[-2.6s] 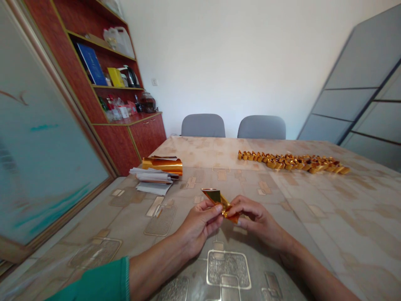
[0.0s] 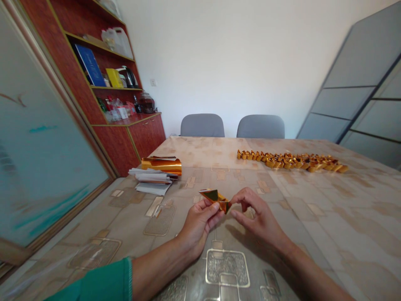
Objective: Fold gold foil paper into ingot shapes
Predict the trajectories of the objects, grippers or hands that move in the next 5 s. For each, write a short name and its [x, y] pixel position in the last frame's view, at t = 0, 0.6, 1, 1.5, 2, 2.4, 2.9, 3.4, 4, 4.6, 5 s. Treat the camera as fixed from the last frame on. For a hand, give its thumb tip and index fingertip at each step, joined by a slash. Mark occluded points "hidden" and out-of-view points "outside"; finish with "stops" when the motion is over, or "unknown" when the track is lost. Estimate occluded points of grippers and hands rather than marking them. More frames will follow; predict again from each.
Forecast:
folded gold foil paper: [217, 200] [219, 201] [219, 201] [217, 199] [218, 201] [219, 201] [220, 201] [220, 199] [232, 215] [228, 204] [227, 202]
left hand: [221, 204]/[219, 200] [225, 207]/[219, 205] [224, 206]/[220, 205] [223, 204]/[220, 202] [225, 205]/[221, 203] [225, 205]/[223, 205] [225, 205]/[221, 203] [223, 203]/[216, 203] [232, 215]/[227, 211] [234, 213]/[232, 207] [226, 201]/[222, 204]
right hand: [233, 210]/[234, 205] [227, 210]/[233, 210] [224, 211]/[231, 215] [225, 208]/[231, 215] [230, 205]/[236, 215] [226, 208]/[232, 217] [231, 203]/[237, 213] [230, 210]/[230, 216] [234, 214]/[228, 203] [232, 207]/[235, 211] [237, 200]/[233, 200]

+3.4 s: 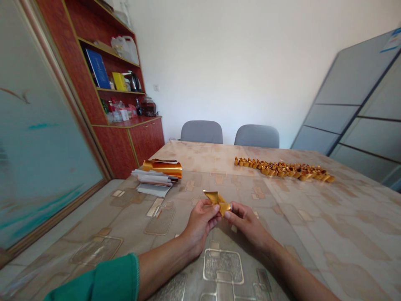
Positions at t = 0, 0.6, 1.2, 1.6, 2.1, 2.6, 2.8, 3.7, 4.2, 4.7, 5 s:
folded gold foil paper: [219, 201] [229, 216] [226, 206] [225, 204] [224, 211] [223, 206] [223, 206] [224, 208] stops
left hand: [221, 205]/[215, 205] [229, 215]/[225, 212] [231, 214]/[229, 209] [224, 203]/[220, 206] [224, 207]/[219, 210] [228, 210]/[222, 214] [228, 211]/[225, 213] [231, 215]/[231, 216] [228, 209]/[227, 210] stops
right hand: [227, 211]/[227, 218] [231, 216]/[226, 205] [229, 209]/[232, 213] [235, 202]/[230, 203] [230, 220]/[223, 220] [228, 218]/[227, 222] [226, 213]/[229, 215] [224, 217]/[230, 218] [229, 214]/[229, 207] [226, 215]/[224, 204] [225, 217]/[223, 198]

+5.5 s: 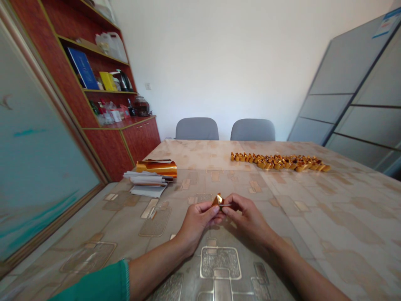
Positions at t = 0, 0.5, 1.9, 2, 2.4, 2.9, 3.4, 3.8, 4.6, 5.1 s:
folded gold foil paper: [219, 201] [219, 202] [219, 203] [219, 203] [218, 204] [218, 199] [220, 203] [227, 210] [219, 198] [217, 201]
left hand: [224, 207]/[225, 208] [224, 207]/[224, 208] [224, 208]/[224, 209] [224, 209]/[225, 209] [225, 210]/[224, 211] [221, 206]/[221, 203] [220, 206]/[219, 202] [225, 211]/[221, 203] [219, 203]/[215, 203] [221, 206]/[216, 200]
right hand: [221, 209]/[224, 212] [220, 209]/[221, 212] [222, 209]/[223, 213] [222, 209]/[224, 213] [222, 210]/[222, 214] [225, 205]/[225, 207] [226, 204]/[230, 203] [229, 199]/[232, 199] [222, 210]/[221, 193] [227, 208]/[230, 212]

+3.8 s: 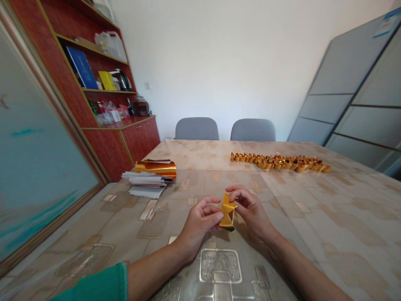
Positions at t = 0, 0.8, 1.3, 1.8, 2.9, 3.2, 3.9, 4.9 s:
folded gold foil paper: [227, 212] [219, 199] [217, 202] [220, 203] [222, 214] [224, 218] [228, 223] [231, 219]
left hand: [225, 213]/[221, 204] [219, 204]/[215, 204] [221, 208]/[216, 201] [221, 210]/[216, 206] [224, 213]/[221, 202] [215, 215]/[216, 211] [218, 228]/[226, 207] [214, 214]/[220, 217]
right hand: [230, 200]/[232, 200] [223, 212]/[221, 194] [227, 209]/[230, 214] [229, 208]/[226, 201] [235, 211]/[229, 198] [241, 216]/[235, 208] [247, 213]/[246, 216] [241, 225]/[239, 205]

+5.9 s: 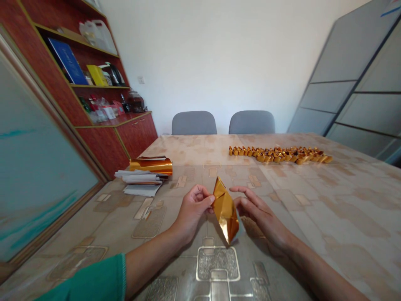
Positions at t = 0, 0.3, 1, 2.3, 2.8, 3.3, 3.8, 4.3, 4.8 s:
folded gold foil paper: [224, 210] [218, 210] [222, 208] [222, 205] [223, 206] [228, 205] [230, 236] [230, 241] [228, 227]
left hand: [217, 197]/[208, 199] [216, 198]/[217, 192] [223, 201]/[220, 195] [221, 199]/[215, 186] [222, 200]/[217, 189] [224, 204]/[219, 204] [227, 230]/[227, 240] [218, 268]/[225, 251] [216, 238]/[214, 239]
right hand: [238, 201]/[230, 192] [228, 228]/[224, 223] [225, 219]/[227, 205] [222, 218]/[226, 196] [222, 217]/[226, 193] [230, 212]/[234, 214] [246, 236]/[242, 243] [253, 248]/[238, 250] [248, 235]/[238, 237]

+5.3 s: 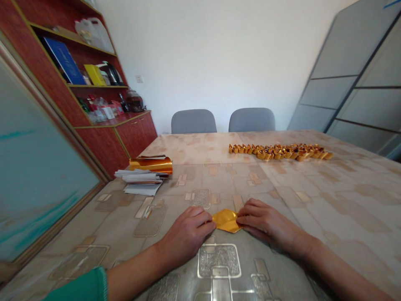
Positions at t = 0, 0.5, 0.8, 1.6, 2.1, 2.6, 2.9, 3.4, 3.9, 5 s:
left hand: [213, 229]/[216, 230] [215, 230]/[221, 227] [214, 229]/[222, 226] [216, 235]/[219, 241] [211, 233]/[225, 232] [212, 240]/[224, 233] [212, 239]/[226, 233] [213, 238]/[223, 234] [212, 236]/[224, 235] [212, 237]/[228, 242]
right hand: [242, 227]/[235, 229] [240, 225]/[235, 228] [238, 224]/[233, 225] [240, 216]/[241, 221] [243, 219]/[241, 210] [242, 223]/[243, 223] [241, 221]/[241, 224] [243, 222]/[239, 227] [232, 213]/[232, 217] [232, 213]/[233, 215]

